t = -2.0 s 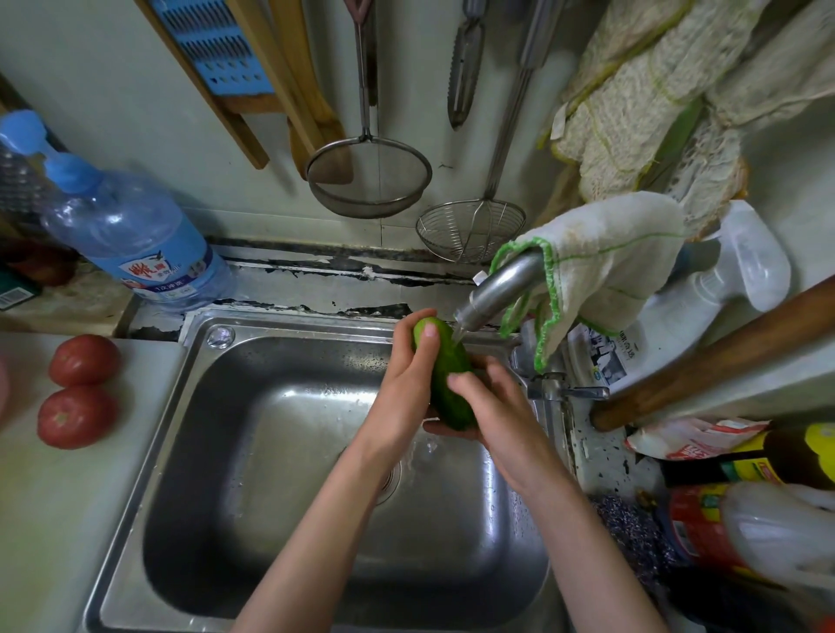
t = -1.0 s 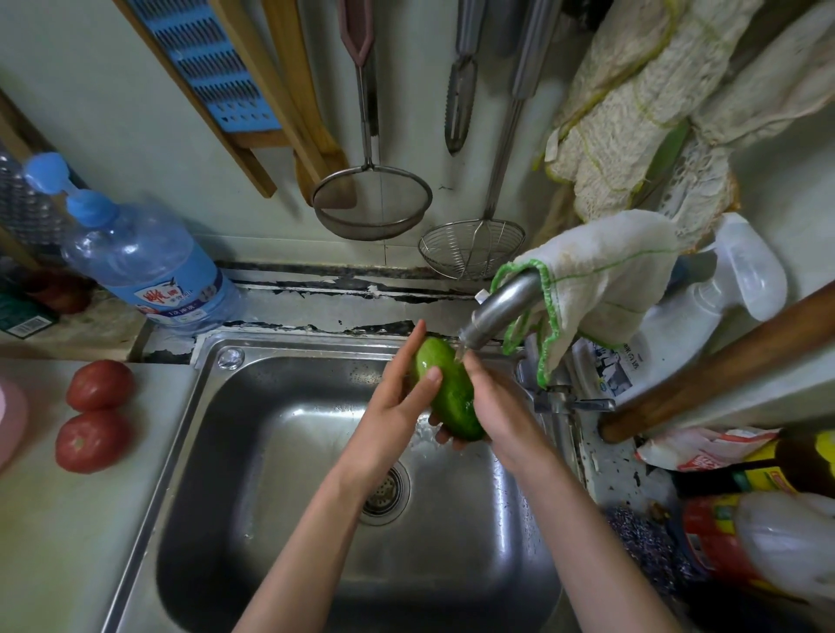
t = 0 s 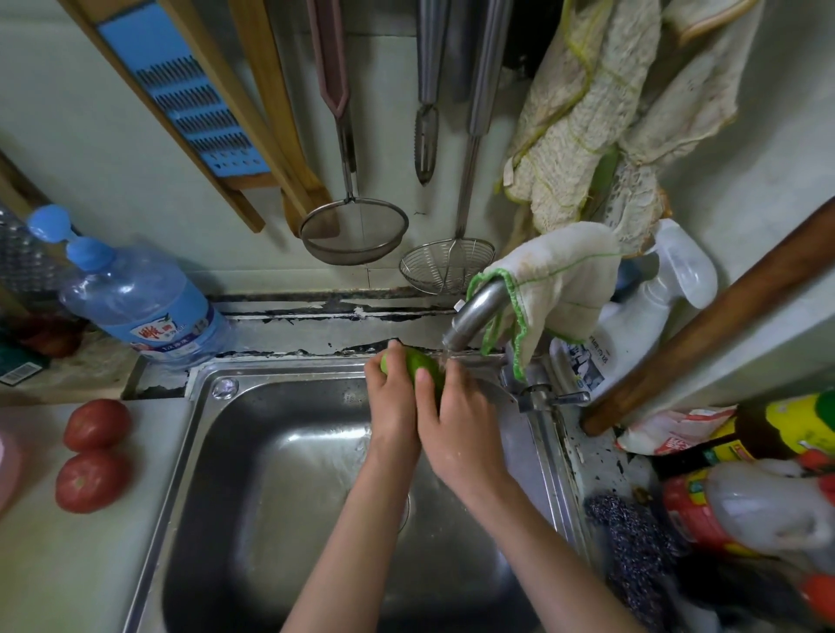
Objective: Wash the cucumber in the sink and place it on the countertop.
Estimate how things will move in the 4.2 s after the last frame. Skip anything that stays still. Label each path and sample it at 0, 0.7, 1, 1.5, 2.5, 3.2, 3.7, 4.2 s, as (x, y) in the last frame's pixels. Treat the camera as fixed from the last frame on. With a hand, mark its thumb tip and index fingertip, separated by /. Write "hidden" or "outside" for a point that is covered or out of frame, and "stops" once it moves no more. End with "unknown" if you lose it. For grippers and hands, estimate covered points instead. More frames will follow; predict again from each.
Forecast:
green cucumber: (417, 369) (409, 404) (414, 414) (426, 401) (422, 410) (412, 409) (411, 394) (414, 410)
left hand: (397, 341)/(406, 349) (412, 394)/(410, 387) (389, 390)/(413, 420) (390, 378)/(421, 410) (391, 399)/(422, 426) (390, 409)/(417, 439) (391, 392)/(415, 421) (398, 411)/(423, 432)
right hand: (424, 365)/(432, 364) (425, 344)/(422, 381) (421, 359)/(424, 381) (432, 346)/(427, 362) (416, 347)/(420, 370) (382, 383)/(400, 364) (369, 389)/(410, 342) (390, 358)/(392, 361)

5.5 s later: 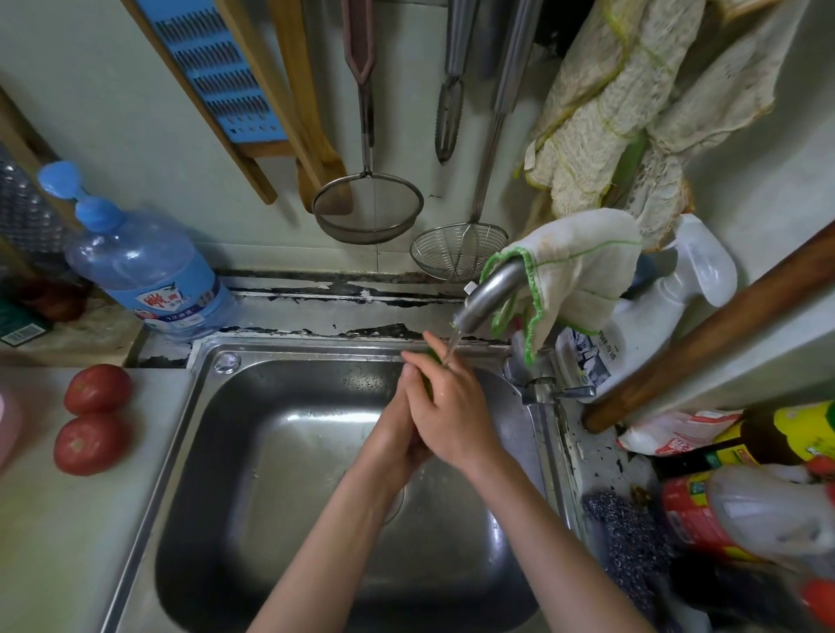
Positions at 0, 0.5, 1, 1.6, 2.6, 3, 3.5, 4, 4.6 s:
green cucumber: (429, 385) (428, 406) (417, 398) (416, 404) (419, 398) (400, 396) (424, 394) (412, 383) (427, 420)
left hand: (419, 366)/(452, 365) (410, 374)/(449, 387) (407, 374)/(437, 380) (398, 376)/(411, 398) (395, 385)/(401, 377) (373, 378)/(391, 395) (382, 378)/(416, 417) (376, 376)/(403, 398) (428, 364)/(435, 390)
right hand: (408, 364)/(401, 348) (407, 355)/(404, 358) (387, 373)/(389, 365) (418, 357)/(415, 369) (400, 375)/(403, 392) (410, 353)/(420, 381) (420, 336)/(428, 368) (407, 347)/(424, 366) (432, 338)/(423, 375)

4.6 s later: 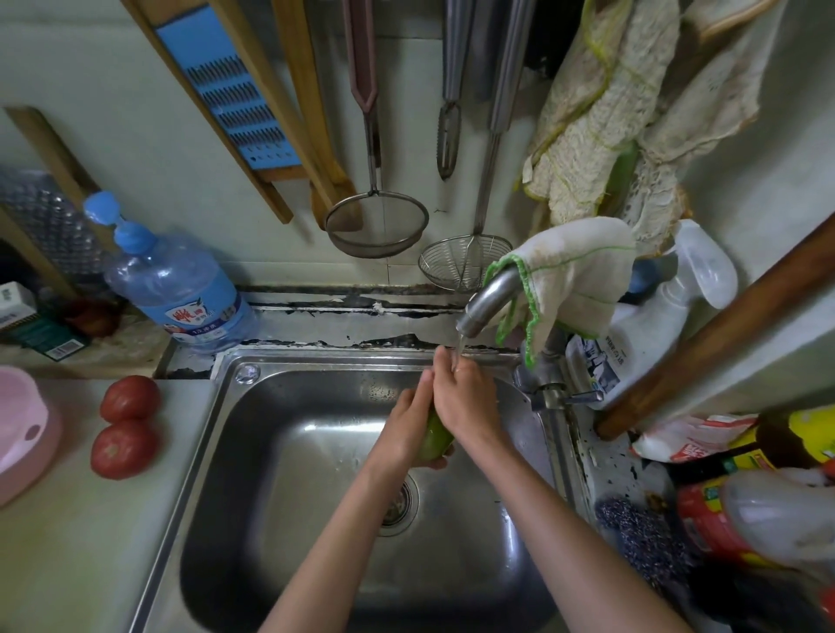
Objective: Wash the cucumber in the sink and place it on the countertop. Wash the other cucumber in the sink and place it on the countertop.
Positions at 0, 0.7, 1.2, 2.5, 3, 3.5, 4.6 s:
green cucumber: (436, 424) (447, 407) (448, 420) (420, 470) (238, 503) (59, 530) (83, 514)
green cucumber: hidden hidden hidden outside outside outside (101, 551)
chrome faucet handle: (579, 397) (580, 397) (574, 396) (571, 382) stops
left hand: (435, 370)/(444, 395) (441, 374)/(479, 397) (438, 391)/(477, 401) (430, 473)/(442, 461) (183, 542)/(202, 506) outside (25, 528)/(86, 533)
right hand: (439, 345)/(431, 380) (548, 403)/(540, 398) (569, 395)/(554, 413) (452, 433)/(447, 442) (199, 533)/(233, 482) (16, 577)/(45, 521) (67, 550)/(61, 521)

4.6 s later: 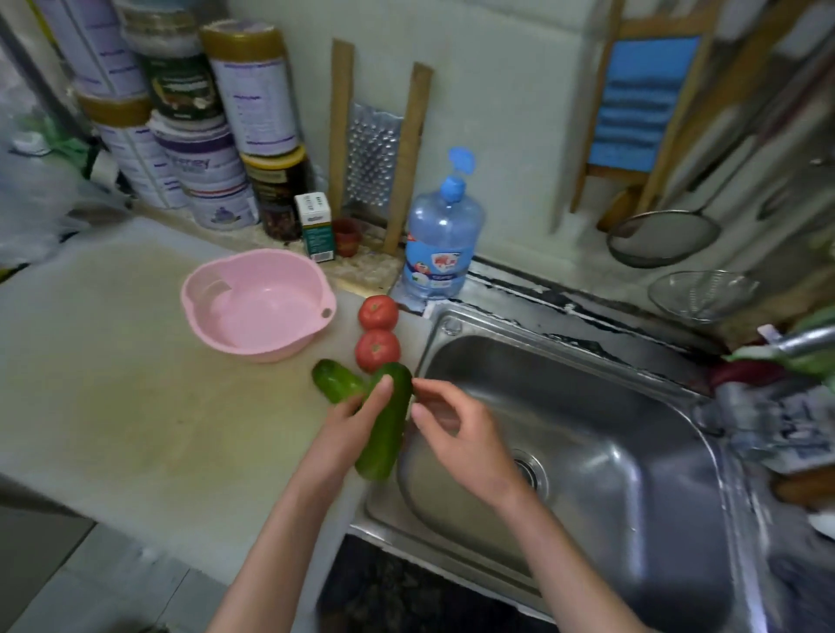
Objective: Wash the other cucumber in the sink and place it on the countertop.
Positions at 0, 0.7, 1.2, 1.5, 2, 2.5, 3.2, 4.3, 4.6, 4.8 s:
green cucumber: (385, 422) (648, 462) (653, 431) (645, 424) (651, 424) (646, 420) (625, 446) (638, 428) stops
chrome faucet handle: (780, 444) (780, 444) (767, 438) (774, 440) (789, 453) (801, 452) stops
left hand: (390, 380)/(406, 402) (700, 426)/(692, 459) (708, 397)/(704, 430) (693, 388)/(691, 420) (682, 387)/(694, 419) (666, 387)/(693, 411) (643, 388)/(671, 397) (634, 388)/(658, 394) (653, 386)/(661, 380) (653, 390)/(653, 383)
right hand: (413, 408)/(407, 386) (764, 455)/(760, 428) (785, 436)/(813, 421) (814, 442)/(795, 433) (806, 454)/(792, 446) (740, 417)/(742, 387) (660, 385)/(651, 362) (648, 396)/(653, 371) (667, 380)/(660, 374) (653, 405)/(648, 377)

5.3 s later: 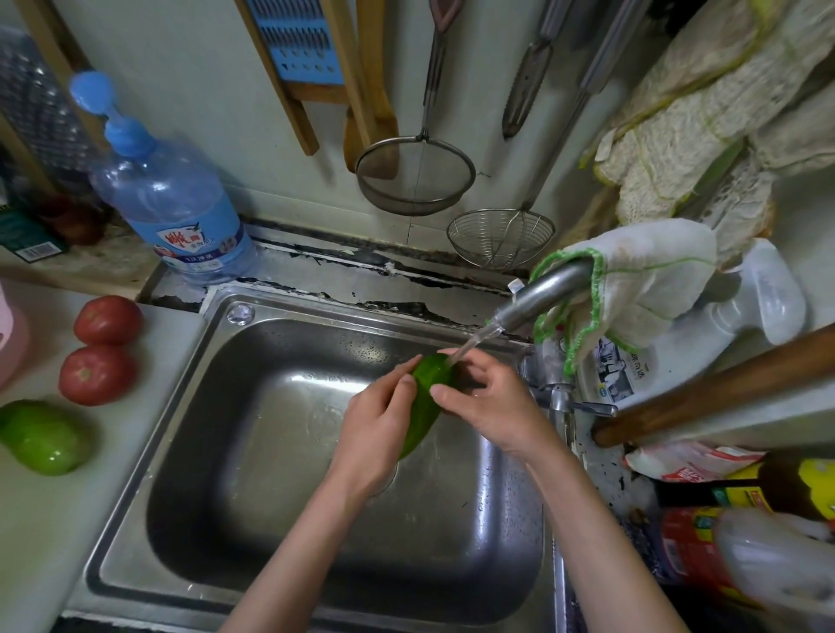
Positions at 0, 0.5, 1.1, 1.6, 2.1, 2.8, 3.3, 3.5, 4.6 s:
green cucumber: (421, 403) (418, 400) (426, 403) (434, 404) (432, 406) (439, 394) (448, 401) (446, 400) (443, 390)
left hand: (411, 377)/(427, 355) (413, 373)/(428, 354) (434, 375)/(434, 347) (438, 417)/(436, 357) (448, 384)/(451, 366) (433, 364)/(452, 379) (459, 409)/(450, 354) (450, 409)/(445, 354) (459, 430)/(439, 361)
right hand: (428, 387)/(431, 356) (439, 369)/(432, 362) (433, 331)/(431, 338) (462, 341)/(432, 348) (453, 345)/(430, 343) (441, 358)/(438, 334) (445, 382)/(449, 338) (449, 378)/(444, 338) (426, 361)/(441, 339)

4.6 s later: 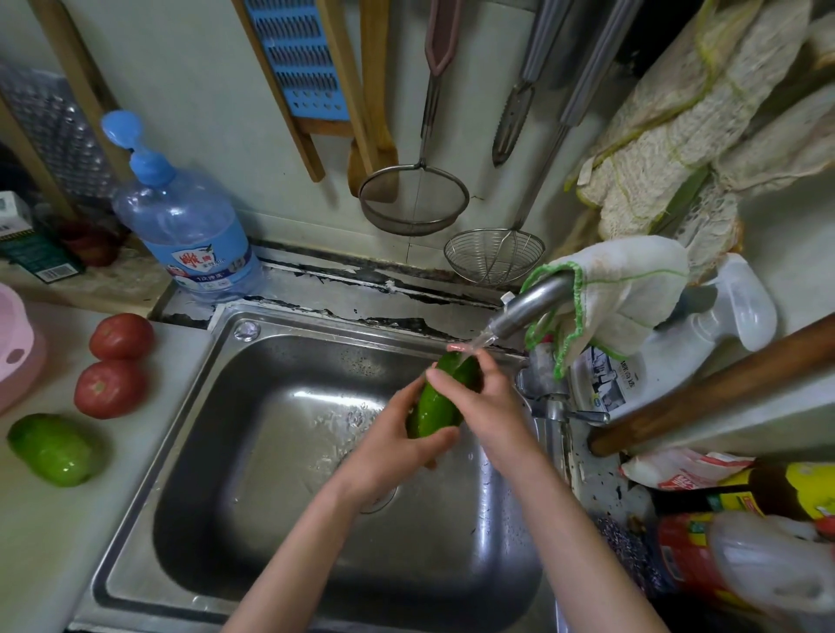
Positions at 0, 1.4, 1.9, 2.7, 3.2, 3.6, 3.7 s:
green cucumber: (442, 398) (429, 421) (436, 419) (426, 384) (430, 389) (423, 380) (419, 387)
left hand: (458, 437)/(438, 371) (444, 461)/(446, 444) (450, 467)/(443, 447) (452, 424)/(434, 393) (443, 430)/(425, 405) (427, 408)/(419, 395) (432, 423)/(425, 396)
right hand: (426, 370)/(440, 350) (412, 365)/(421, 376) (427, 360)/(433, 373) (409, 361)/(420, 352) (416, 367)/(435, 352) (408, 386)/(413, 353) (417, 377)/(417, 355)

